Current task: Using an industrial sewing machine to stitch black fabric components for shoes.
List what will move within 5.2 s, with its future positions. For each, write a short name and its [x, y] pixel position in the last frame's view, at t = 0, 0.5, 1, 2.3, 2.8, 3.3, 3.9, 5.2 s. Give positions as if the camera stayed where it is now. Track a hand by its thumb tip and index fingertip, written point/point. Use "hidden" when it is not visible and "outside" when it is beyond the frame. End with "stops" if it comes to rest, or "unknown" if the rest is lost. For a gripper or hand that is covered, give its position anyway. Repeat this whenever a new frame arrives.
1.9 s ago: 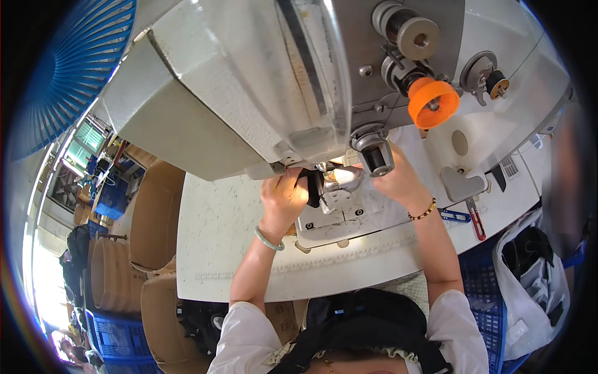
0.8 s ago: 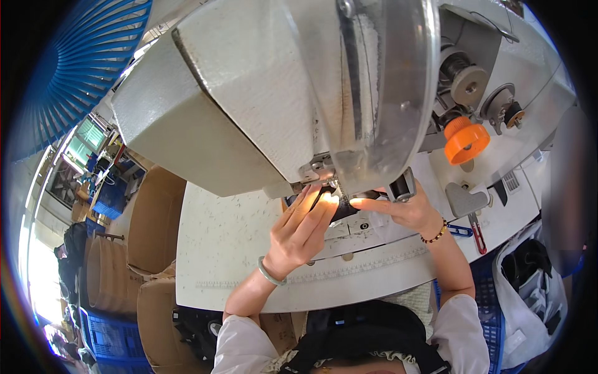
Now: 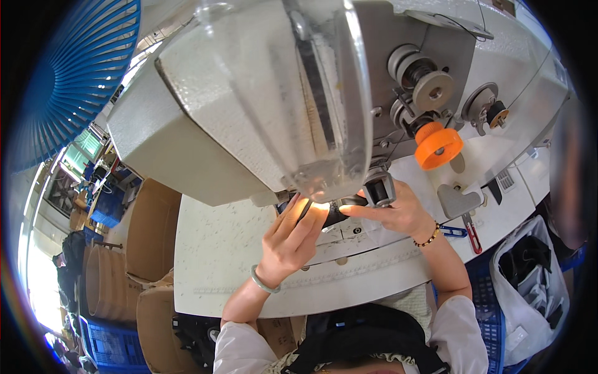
black fabric shoe upper: [336, 210] [333, 212] [328, 214] [318, 219] [314, 218] [313, 211] [302, 193] [320, 201]
left hand: [309, 221]/[320, 211] [305, 218]/[320, 210] [303, 218]/[316, 209] [302, 207]/[308, 203] [302, 200]/[304, 200] [301, 196]/[303, 197] [286, 179]/[287, 165] [298, 204]/[312, 192]
right hand: [367, 214]/[346, 212] [366, 215]/[345, 209] [364, 215]/[345, 210] [367, 192]/[348, 189] [368, 191]/[352, 185] [366, 188]/[352, 185] [335, 163]/[325, 148] [362, 179]/[354, 171]

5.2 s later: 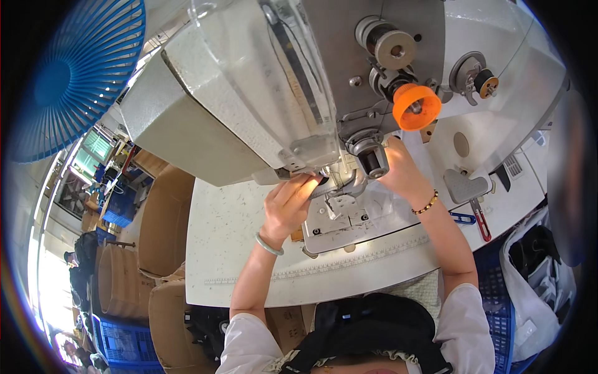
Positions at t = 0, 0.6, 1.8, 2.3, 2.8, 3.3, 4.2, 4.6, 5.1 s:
black fabric shoe upper: [325, 186] [338, 208] [341, 205] [337, 206] [341, 201] [328, 193] [319, 186] [311, 184] [240, 196]
left hand: [304, 190]/[317, 177] [309, 208]/[321, 197] [307, 207]/[322, 191] [310, 206]/[318, 192] [315, 197]/[324, 192] [309, 193]/[316, 185] [306, 182]/[309, 181] [308, 181]/[307, 175] [205, 186]/[202, 180]
right hand: [366, 164]/[357, 156] [370, 180]/[361, 171] [375, 180]/[367, 173] [372, 177]/[365, 167] [357, 197]/[364, 186] [358, 190]/[365, 182] [358, 190]/[361, 178] [355, 185]/[359, 176] [432, 241]/[431, 227]

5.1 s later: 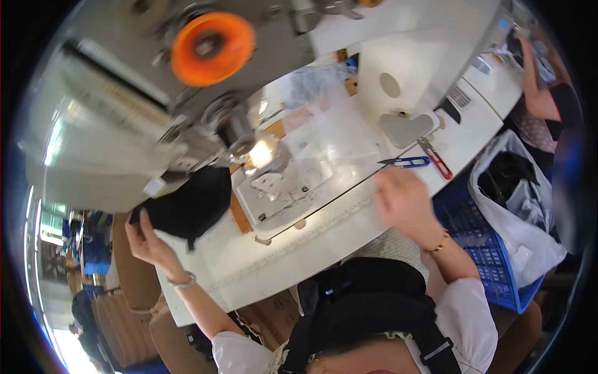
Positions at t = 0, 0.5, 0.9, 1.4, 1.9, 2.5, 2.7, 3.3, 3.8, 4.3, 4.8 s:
black fabric shoe upper: [189, 204] [315, 251] [319, 249] [323, 251] [320, 245] [321, 244] [319, 241] [155, 287] [155, 287] [155, 287] hidden
black fabric shoe upper: hidden hidden hidden hidden hidden hidden hidden hidden [267, 316] [236, 335] [191, 301]
blue thread snips: [406, 162] [419, 186] [290, 219] [280, 201] [250, 227] [251, 245] [255, 232] [398, 170] stops
left hand: [141, 210]/[138, 204] [238, 233]/[240, 240] [248, 229]/[255, 223] [246, 226]/[254, 219] [251, 266]/[241, 253] [245, 262]/[243, 250] [242, 259]/[242, 248] [129, 298]/[144, 295] [256, 321]/[259, 329] [230, 349]/[226, 347] [183, 327]/[168, 322]
right hand: [385, 194]/[380, 180] [425, 188]/[421, 180] [304, 223]/[283, 199] [283, 215]/[274, 192] [259, 241]/[252, 216] [263, 253]/[250, 235] [264, 243]/[252, 224] [394, 169]/[394, 150] [347, 198]/[340, 187] [320, 225]/[311, 220] [210, 290]/[178, 253]

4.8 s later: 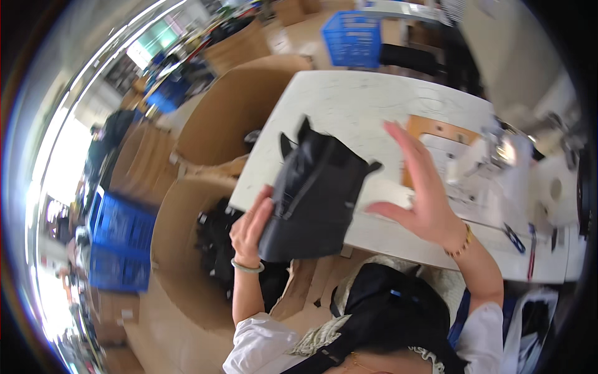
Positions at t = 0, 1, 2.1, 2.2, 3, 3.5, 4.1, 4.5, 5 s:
black fabric shoe upper: [313, 196] [410, 161] [408, 149] [403, 143] [404, 102] [450, 140] [465, 145] [473, 148] [478, 154]
left hand: [268, 213]/[261, 195] [367, 201]/[398, 190] [385, 157]/[392, 142] [381, 145]/[385, 129] [397, 121]/[405, 89] [449, 121]/[451, 117] [455, 127]/[452, 126] [451, 135]/[470, 128] [452, 145]/[473, 136]
right hand: [378, 205]/[392, 146] [424, 218]/[419, 199] [410, 176]/[423, 170] [409, 161]/[422, 158] [511, 187]/[519, 170] [491, 139]/[492, 133] [505, 155]/[507, 140] [506, 156]/[507, 147] [507, 171]/[505, 163]

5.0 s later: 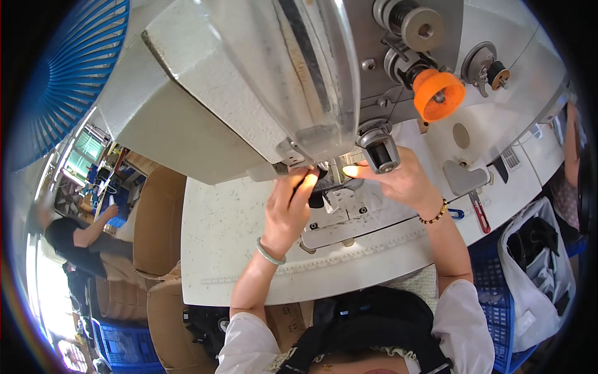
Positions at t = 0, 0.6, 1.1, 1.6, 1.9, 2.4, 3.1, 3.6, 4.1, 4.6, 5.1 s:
black fabric shoe upper: [322, 185] [335, 188] [336, 189] [338, 189] [337, 195] [325, 195] [324, 199] [328, 198] [326, 191] [318, 196] [314, 194]
left hand: [298, 190]/[307, 173] [307, 198]/[318, 187] [307, 197]/[318, 189] [314, 200]/[319, 186] [312, 198]/[318, 189] [306, 195]/[319, 189] [308, 191]/[320, 185] [313, 194]/[321, 187] [305, 192]/[317, 184] [302, 189]/[310, 184] [300, 182]/[305, 179]
right hand: [371, 176]/[358, 174] [373, 185]/[363, 181] [372, 188]/[365, 182] [376, 182]/[365, 178] [377, 183]/[365, 177] [374, 173]/[362, 171] [371, 175]/[358, 172] [370, 177]/[360, 173] [370, 167]/[358, 166] [371, 166]/[360, 164] [376, 162]/[363, 159]

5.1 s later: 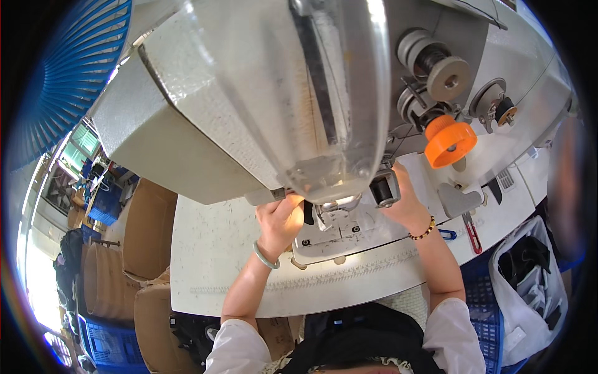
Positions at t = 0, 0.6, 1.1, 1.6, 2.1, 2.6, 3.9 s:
black fabric shoe upper: [308, 212] [307, 206] [291, 185] [299, 190] [321, 205] [329, 214] [327, 226]
left hand: [295, 199]/[300, 197] [299, 197]/[300, 189] [287, 180]/[283, 183] [283, 184]/[285, 183] [301, 205]/[312, 193] [300, 216]/[313, 206] [298, 222]/[310, 213]
right hand: [372, 183]/[360, 181] [364, 178]/[361, 166] [329, 159]/[325, 147] [352, 167]/[351, 163] [363, 181]/[351, 175] [368, 188]/[357, 185] [369, 193]/[363, 189]

